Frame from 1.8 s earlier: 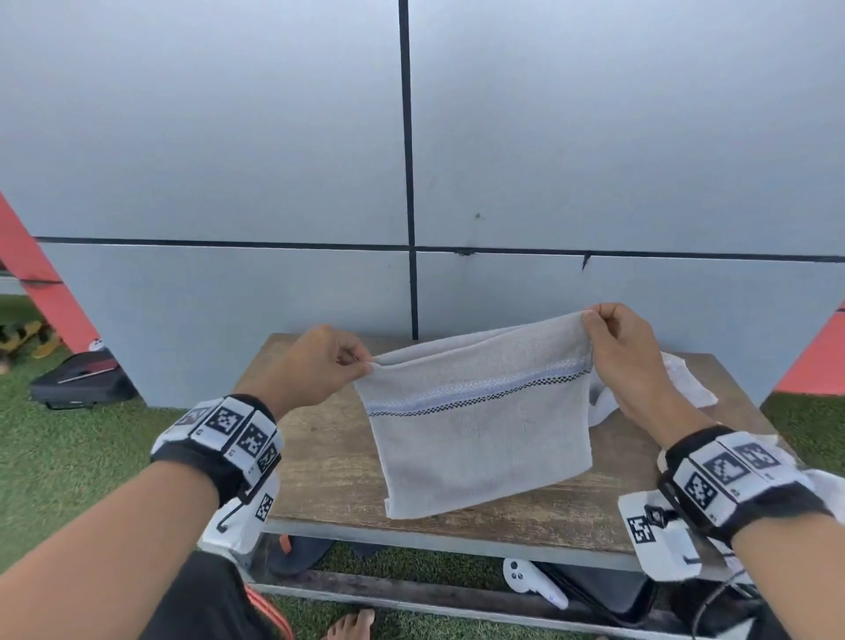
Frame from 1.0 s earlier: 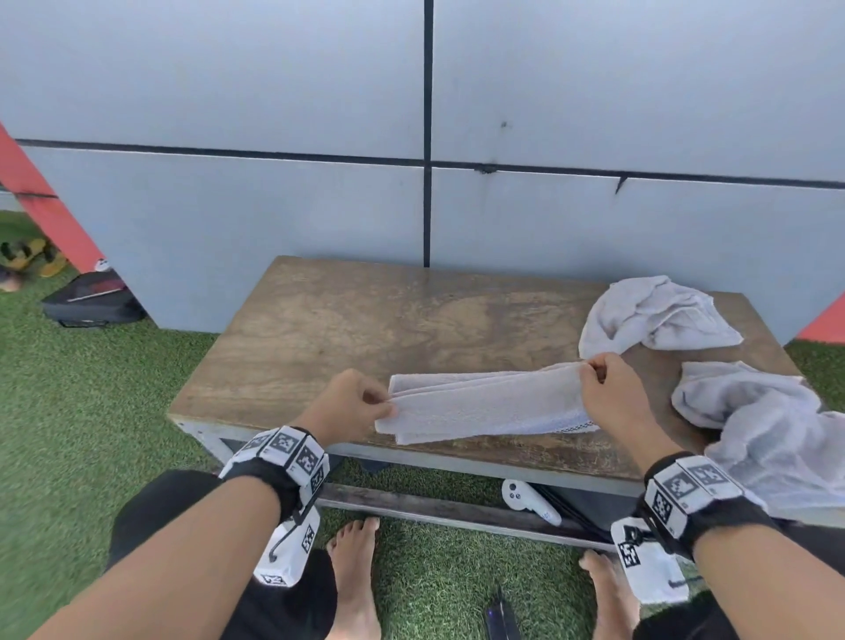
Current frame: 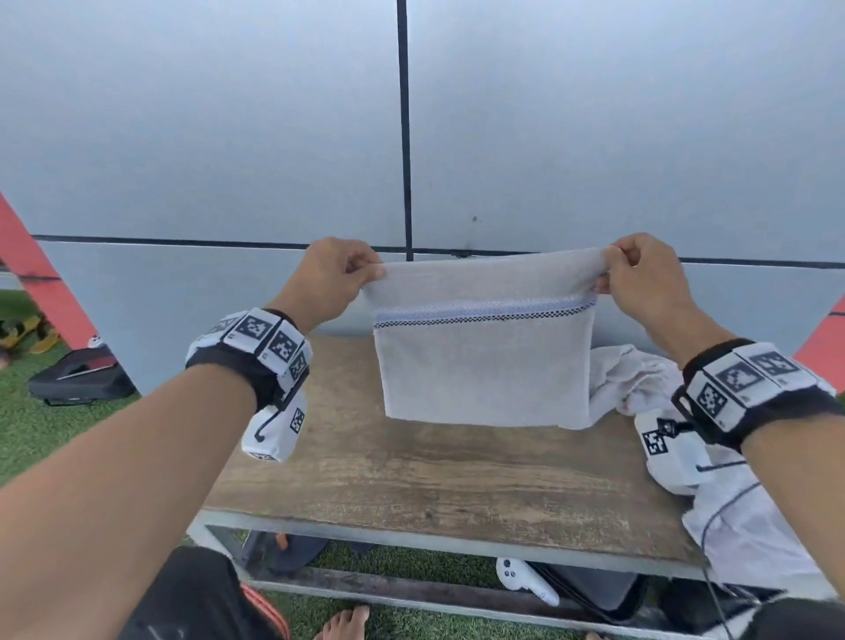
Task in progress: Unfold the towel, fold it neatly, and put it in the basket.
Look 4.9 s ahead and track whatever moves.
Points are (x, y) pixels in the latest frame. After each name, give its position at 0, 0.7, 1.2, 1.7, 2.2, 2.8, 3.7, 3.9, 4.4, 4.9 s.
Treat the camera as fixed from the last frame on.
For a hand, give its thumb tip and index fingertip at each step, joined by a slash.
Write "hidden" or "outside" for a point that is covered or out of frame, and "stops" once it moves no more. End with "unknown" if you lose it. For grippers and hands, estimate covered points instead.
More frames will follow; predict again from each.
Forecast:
light grey towel with checkered stripe: (485, 343) (475, 494) (478, 472) (472, 469) (470, 473) (472, 489) (475, 448) stops
left hand: (382, 271)/(379, 276) (378, 480)/(375, 490) (392, 419)/(389, 431) (379, 428)/(380, 437) (378, 430)/(374, 439) (378, 442)/(376, 441) (389, 460)/(374, 465) (387, 458)/(377, 469) (373, 467)/(369, 470) (470, 435)/(468, 412)
right hand: (610, 249)/(604, 250) (582, 467)/(583, 484) (576, 428)/(580, 440) (550, 423)/(550, 435) (539, 421)/(541, 428) (549, 446)/(556, 448) (575, 472)/(580, 483) (574, 468)/(579, 484) (571, 493)/(586, 503) (483, 439)/(484, 414)

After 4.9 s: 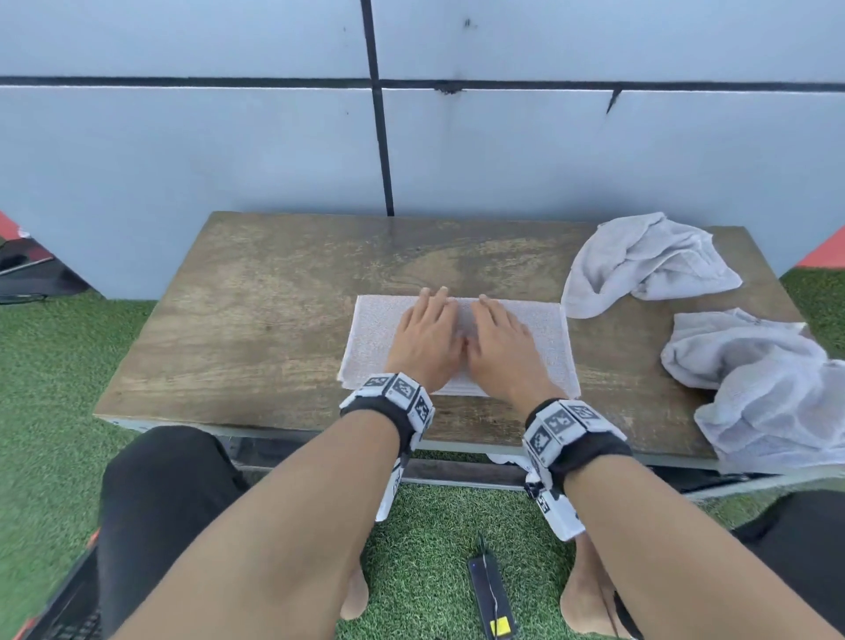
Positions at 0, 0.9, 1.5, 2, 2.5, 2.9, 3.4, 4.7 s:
light grey towel with checkered stripe: (459, 344) (460, 346) (465, 347) (445, 352) (452, 344) (462, 334) (454, 331) (471, 380)
left hand: (457, 329)/(455, 303) (433, 329)/(420, 295) (423, 331)/(400, 297) (407, 351)/(347, 343) (395, 362)/(401, 337) (418, 336)/(426, 327) (415, 292)/(394, 319) (437, 319)/(424, 321)
right hand: (473, 335)/(474, 305) (490, 339)/(507, 302) (515, 338)/(541, 308) (493, 370)/(498, 365) (473, 424)/(462, 358) (431, 461)/(444, 361) (485, 355)/(467, 338) (507, 370)/(520, 392)

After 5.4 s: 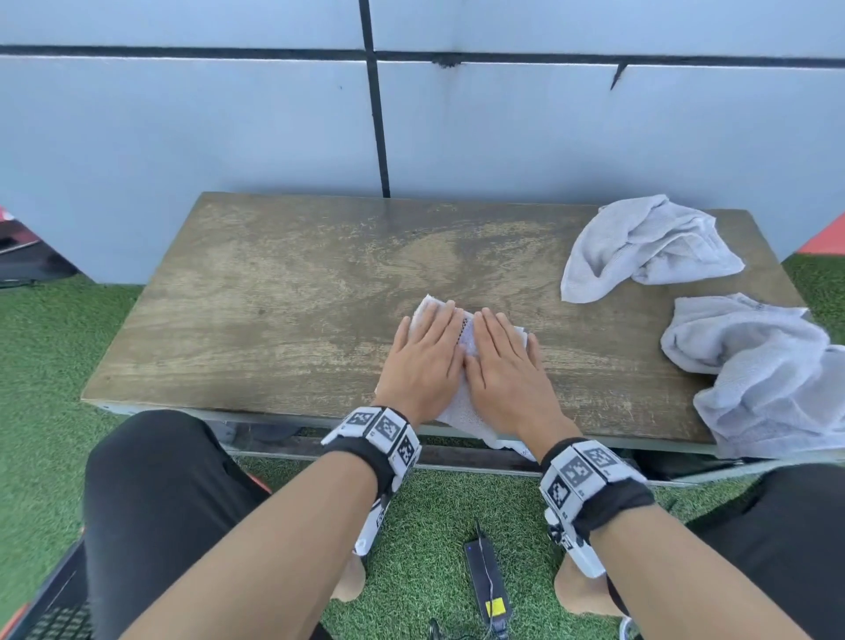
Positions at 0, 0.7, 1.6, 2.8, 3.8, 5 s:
light grey towel with checkered stripe: (466, 367) (458, 364) (371, 335) (117, 583) (115, 624) hidden
left hand: (459, 344)/(457, 310) (432, 339)/(377, 314) (355, 290)/(332, 267) (105, 611)/(97, 612) (71, 589)/(79, 585) (503, 333)/(489, 326)
right hand: (469, 353)/(478, 316) (476, 361)/(516, 355) (409, 305)/(407, 298) (143, 546)/(132, 520) (81, 551)/(100, 548) (537, 339)/(543, 345)

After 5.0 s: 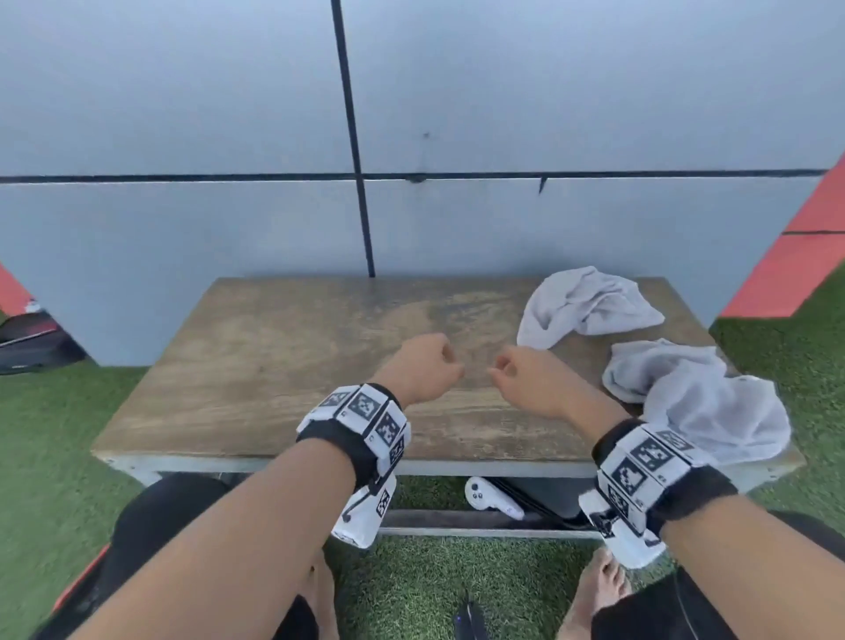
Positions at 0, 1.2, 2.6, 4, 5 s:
second light grey striped towel: (585, 303) (572, 306) (470, 379) (447, 356) (486, 370)
left hand: (463, 366)/(454, 364) (500, 351)/(502, 345) (453, 306)/(436, 314) (415, 303)/(400, 304) (432, 272)/(434, 275)
right hand: (491, 371)/(498, 378) (507, 338)/(506, 339) (471, 291)/(497, 308) (483, 288)/(477, 253) (441, 266)/(449, 280)

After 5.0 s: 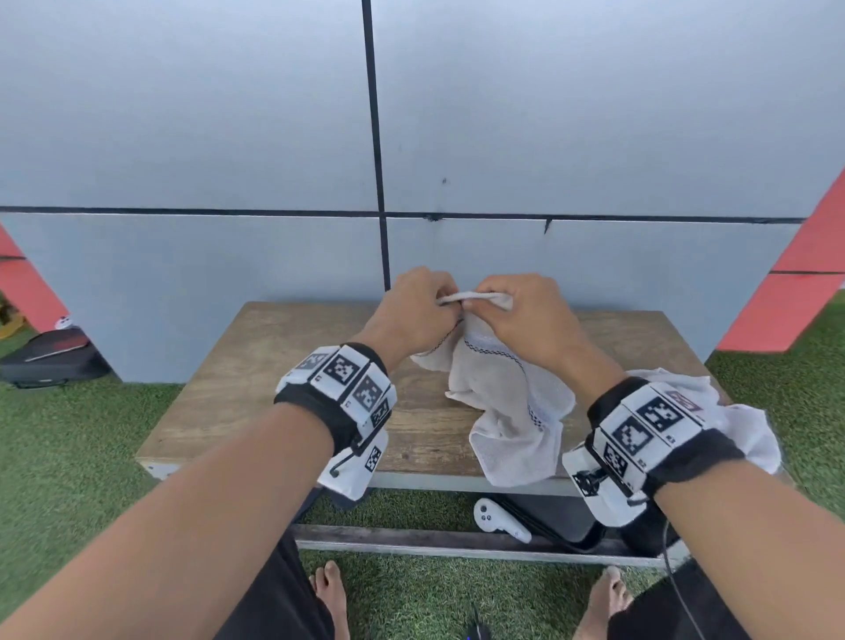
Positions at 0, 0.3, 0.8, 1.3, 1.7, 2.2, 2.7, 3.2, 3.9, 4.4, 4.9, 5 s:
second light grey striped towel: (504, 389) (490, 378) (487, 410) (461, 310) (442, 253) (445, 239) (443, 276) (445, 309) (447, 414) (441, 386) (443, 395) (443, 395)
left hand: (456, 304)/(457, 306) (426, 302)/(412, 313) (455, 401)/(439, 402) (452, 296)/(439, 301) (403, 218)/(404, 227) (396, 189)/(400, 197) (363, 267)/(365, 279) (341, 299)/(341, 317) (355, 388)/(362, 403) (359, 320)/(356, 322) (373, 330)/(372, 330) (374, 330)/(373, 331)
right hand: (465, 299)/(471, 312) (529, 331)/(553, 354) (520, 417)/(532, 430) (478, 288)/(489, 295) (491, 219)/(486, 221) (520, 207)/(516, 213) (530, 266)/(522, 267) (548, 295)/(550, 307) (550, 386)/(550, 399) (513, 311)/(513, 315) (495, 323)/(493, 325) (492, 327)/(492, 326)

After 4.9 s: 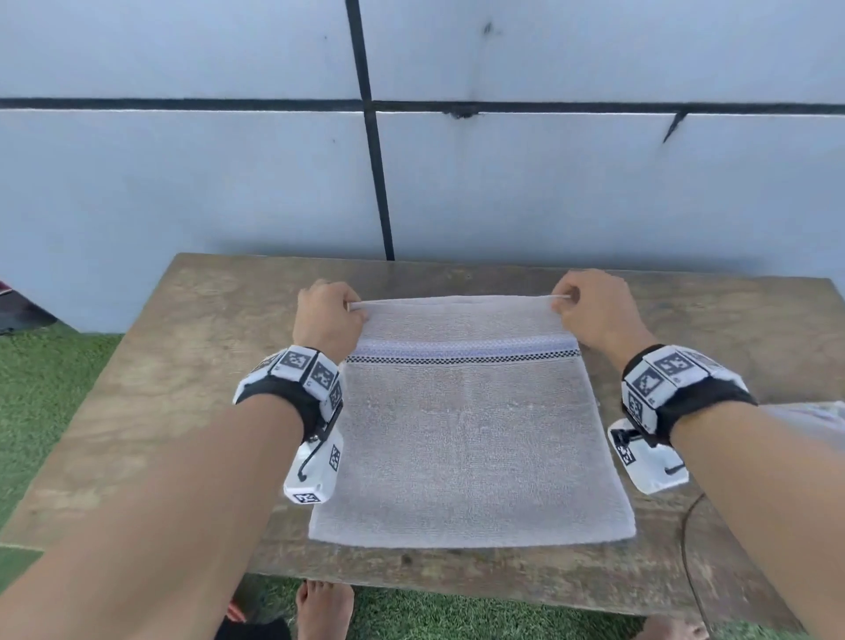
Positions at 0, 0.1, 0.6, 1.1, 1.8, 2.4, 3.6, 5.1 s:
second light grey striped towel: (469, 420) (468, 420) (469, 421) (472, 451) (483, 488) (487, 492) (490, 575) (484, 530)
left hand: (362, 311)/(360, 313) (363, 311)/(361, 313) (373, 320)/(365, 323) (319, 348)/(322, 354) (295, 396)/(297, 385) (261, 353)/(261, 350) (311, 557)/(324, 556) (337, 469)/(329, 469)
right hand: (555, 303)/(553, 307) (550, 307)/(551, 309) (563, 303)/(561, 310) (625, 336)/(634, 338) (702, 351)/(712, 356) (737, 340)/(781, 340) (671, 552)/(670, 551) (607, 456)/(617, 457)

